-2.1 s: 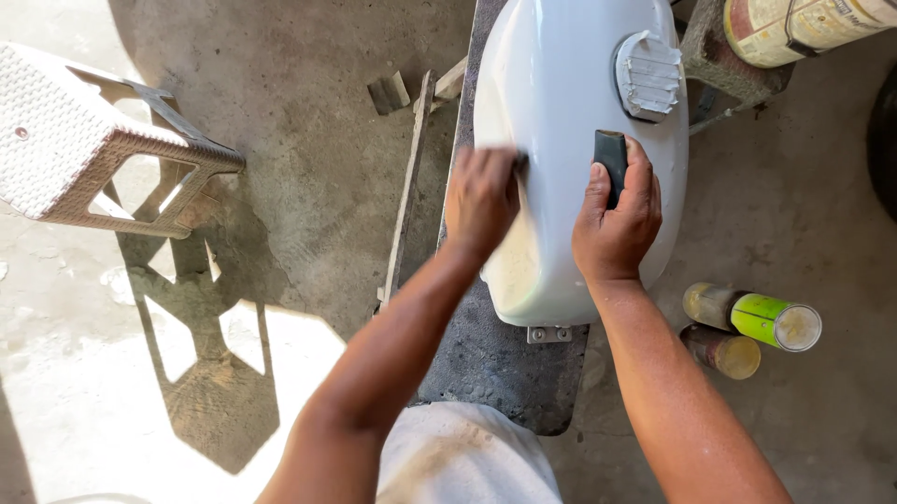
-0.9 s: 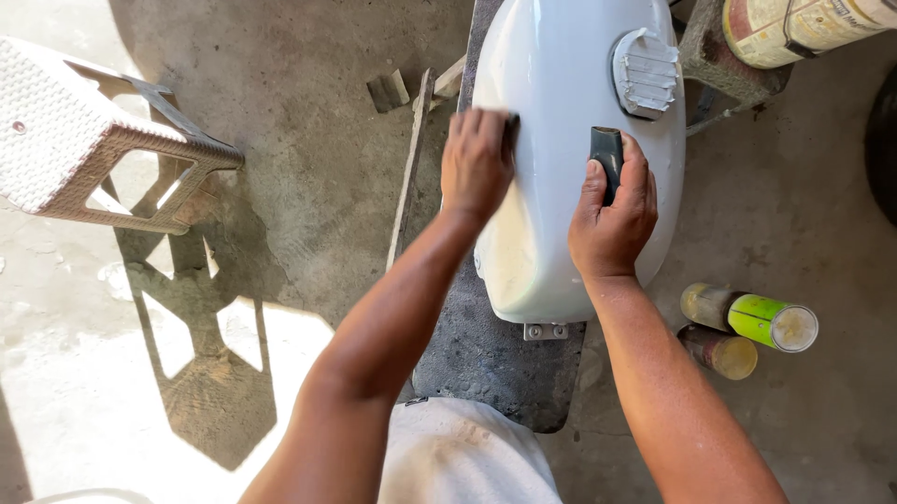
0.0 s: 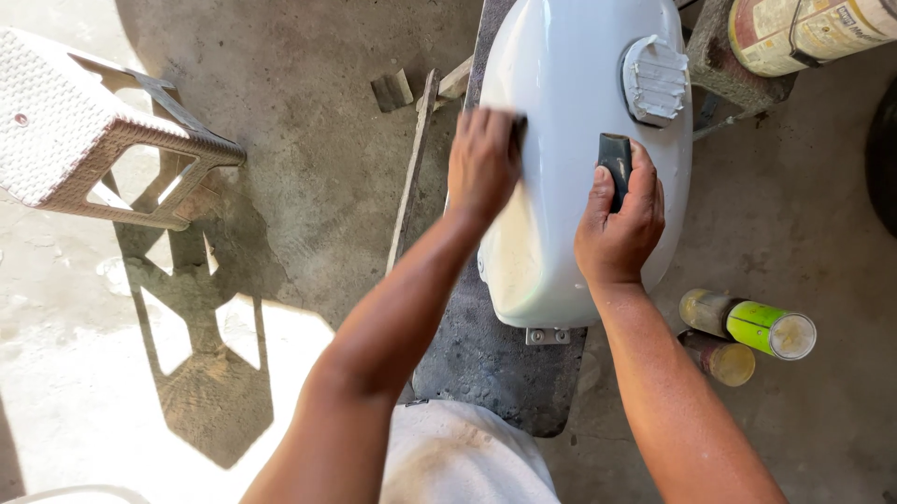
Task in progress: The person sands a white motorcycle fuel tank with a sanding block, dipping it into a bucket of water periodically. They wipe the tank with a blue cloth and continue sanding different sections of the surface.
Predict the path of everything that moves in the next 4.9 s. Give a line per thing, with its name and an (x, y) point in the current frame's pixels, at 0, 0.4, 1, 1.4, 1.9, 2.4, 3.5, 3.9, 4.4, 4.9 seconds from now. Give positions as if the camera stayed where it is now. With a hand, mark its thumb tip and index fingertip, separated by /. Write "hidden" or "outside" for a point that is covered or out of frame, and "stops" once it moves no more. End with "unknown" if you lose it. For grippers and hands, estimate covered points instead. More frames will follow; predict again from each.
folded dark sandpaper: (519, 129) (512, 114) (532, 211) (507, 137) (526, 192) (460, 295) (412, 315) (412, 325) (440, 273) (474, 251)
dark rectangular sanding block: (614, 167) (617, 169) (619, 170) (621, 172) (622, 184) (535, 131) (559, 208) (501, 202) (578, 198) (563, 186)
left hand: (526, 125)/(511, 127) (518, 116)/(507, 119) (521, 218)/(529, 210) (481, 153)/(507, 96) (489, 205)/(531, 162) (441, 311)/(466, 278) (413, 327)/(413, 305) (414, 331)/(415, 311) (440, 281)/(441, 262) (473, 253)/(472, 241)
right hand: (603, 173)/(628, 145) (605, 172)/(630, 144) (606, 174)/(633, 146) (610, 177)/(638, 153) (609, 185)/(638, 158) (528, 139)/(540, 93) (553, 209)/(563, 190) (500, 203)/(507, 191) (578, 189)/(592, 176) (565, 183)/(574, 173)

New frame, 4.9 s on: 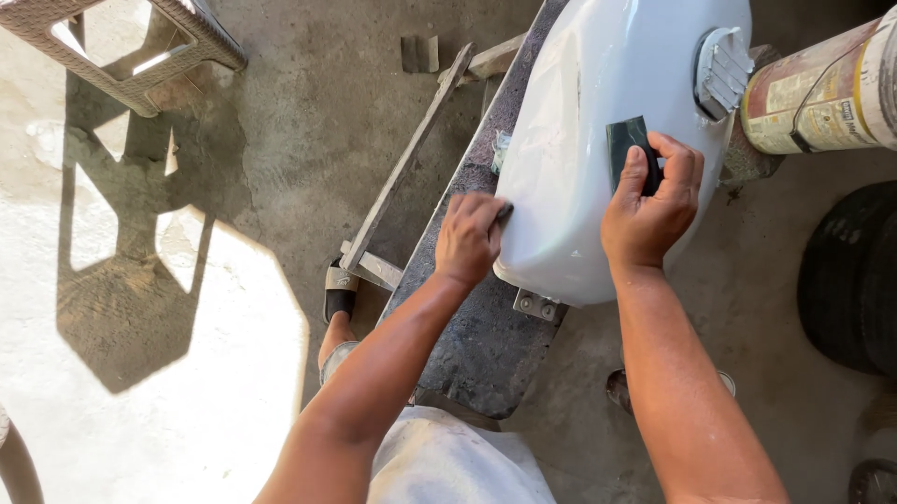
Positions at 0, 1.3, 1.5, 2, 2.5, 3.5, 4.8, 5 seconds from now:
folded dark sandpaper: (503, 211) (495, 254) (460, 260) (404, 256) (401, 253) (593, 359) (461, 210) (476, 198)
dark rectangular sanding block: (632, 153) (638, 156) (563, 132) (566, 165) (569, 200) (647, 384) (605, 169) (608, 166)
left hand: (502, 214)/(504, 201) (485, 261)/(495, 248) (456, 268)/(462, 254) (399, 267)/(408, 250) (399, 260)/(411, 247) (594, 359)/(596, 350) (455, 220)/(464, 198) (468, 208)/(475, 188)
right hand: (635, 150)/(649, 141) (639, 152)/(653, 144) (571, 137)/(568, 126) (534, 190)/(534, 180) (576, 206)/(578, 199) (654, 378)/(653, 364) (604, 168)/(624, 165) (606, 166)/(626, 165)

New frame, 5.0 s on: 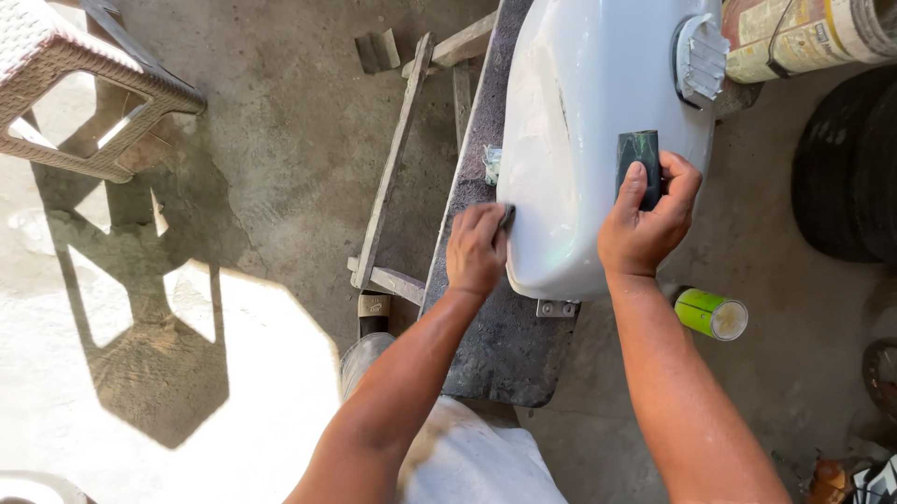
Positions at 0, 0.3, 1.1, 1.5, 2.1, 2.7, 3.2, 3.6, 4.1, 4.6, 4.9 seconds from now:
folded dark sandpaper: (506, 217) (506, 202) (513, 199) (513, 190) (510, 203) (511, 171) (508, 154) (506, 167) (508, 218) (503, 280) (469, 302)
dark rectangular sanding block: (638, 167) (637, 164) (636, 157) (637, 158) (632, 164) (631, 162) (630, 158) (635, 157) (628, 169) (638, 172) (636, 189)
left hand: (500, 228)/(502, 208) (504, 212)/(505, 194) (508, 208)/(509, 191) (510, 200)/(510, 182) (510, 213)/(512, 192) (508, 182)/(509, 167) (500, 170)/(504, 152) (498, 185)/(500, 163) (510, 220)/(509, 199) (489, 299)/(502, 278) (456, 316)/(467, 303)
right hand: (636, 168)/(656, 162) (635, 162)/(659, 154) (630, 160)/(652, 152) (631, 159)/(654, 151) (627, 160)/(648, 153) (625, 163)/(646, 157) (624, 163)/(644, 158) (624, 165)/(646, 158) (626, 166)/(648, 158) (633, 171)/(655, 165) (630, 191)/(652, 181)

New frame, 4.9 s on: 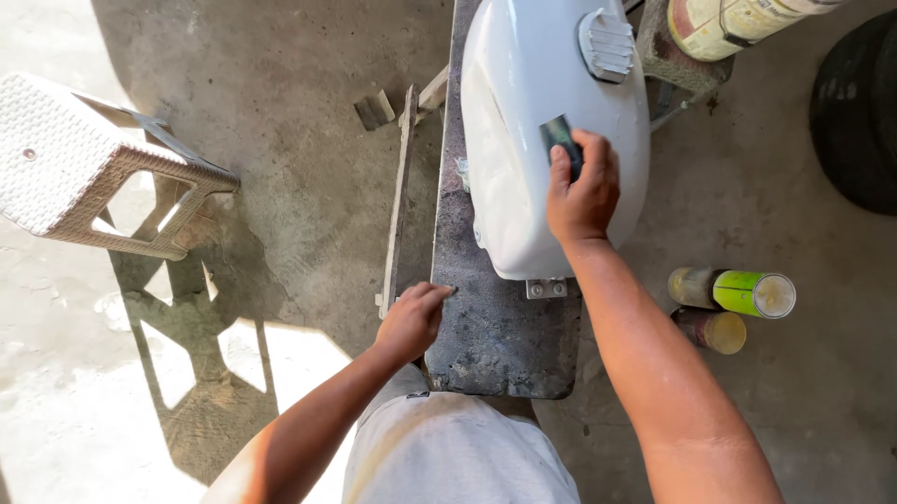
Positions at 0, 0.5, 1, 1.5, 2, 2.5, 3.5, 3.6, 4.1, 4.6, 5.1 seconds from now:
folded dark sandpaper: (451, 290) (564, 295) (680, 289) (726, 268) (732, 173) (724, 99) outside outside hidden hidden hidden
dark rectangular sanding block: (562, 146) (614, 284) (738, 313) (746, 268) (753, 171) (745, 92) outside outside outside outside outside
left hand: (440, 304)/(450, 291) (571, 298)/(570, 285) (685, 288)/(681, 281) (691, 223)/(671, 194) (602, 167)/(604, 124) (646, 188)/(624, 194) outside outside outside outside outside
right hand: (557, 148)/(574, 135) (614, 288)/(615, 269) (744, 304)/(738, 294) (750, 259)/(744, 251) (755, 159)/(746, 154) (747, 81)/(739, 76) outside outside outside outside outside

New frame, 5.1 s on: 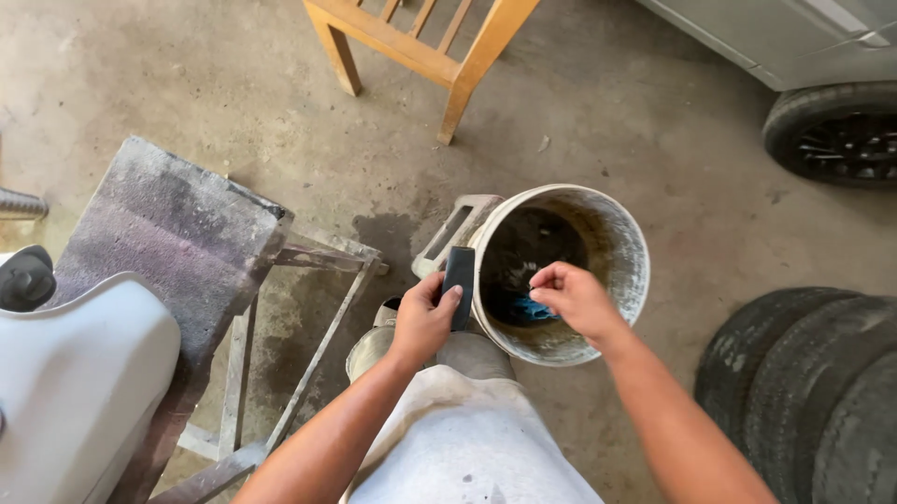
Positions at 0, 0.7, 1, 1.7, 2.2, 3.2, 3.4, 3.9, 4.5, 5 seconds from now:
dark rectangular sanding block: (458, 286) (570, 302) (527, 305) (426, 315) (190, 499) outside outside outside outside outside
blue cloth: (533, 307) (585, 258) (600, 258) (514, 254) (151, 284) outside outside outside outside outside
left hand: (460, 289)/(461, 284) (572, 279)/(573, 275) (576, 287)/(576, 274) (425, 318)/(425, 307) (189, 500)/(198, 496) outside outside outside outside outside
right hand: (533, 295)/(533, 287) (602, 243)/(588, 236) (592, 252)/(588, 244) (499, 255)/(512, 224) (131, 294)/(133, 252) outside outside outside outside outside

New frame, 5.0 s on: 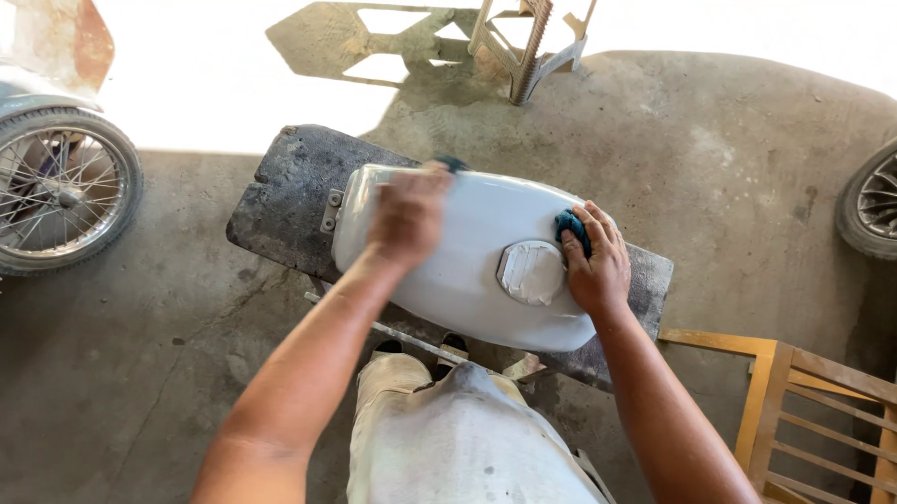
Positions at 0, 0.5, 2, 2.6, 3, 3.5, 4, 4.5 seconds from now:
dark rectangular sanding block: (446, 168) (348, 224) (356, 178) (345, 205) (375, 162) (394, 206) (425, 211) (397, 163)
blue cloth: (572, 230) (421, 216) (439, 214) (438, 212) (436, 214) (442, 213) (447, 203) (545, 193)
left hand: (430, 196)/(442, 172) (352, 247)/(345, 226) (351, 197)/(354, 176) (345, 231)/(343, 203) (372, 188)/(377, 164) (376, 247)/(390, 214) (398, 236)/(425, 218) (385, 194)/(394, 170)
right hand: (568, 233)/(579, 207) (402, 246)/(398, 210) (421, 223)/(439, 189) (421, 222)/(439, 189) (420, 222)/(438, 191) (428, 219)/(443, 192) (445, 205)/(457, 182) (537, 197)/(549, 176)

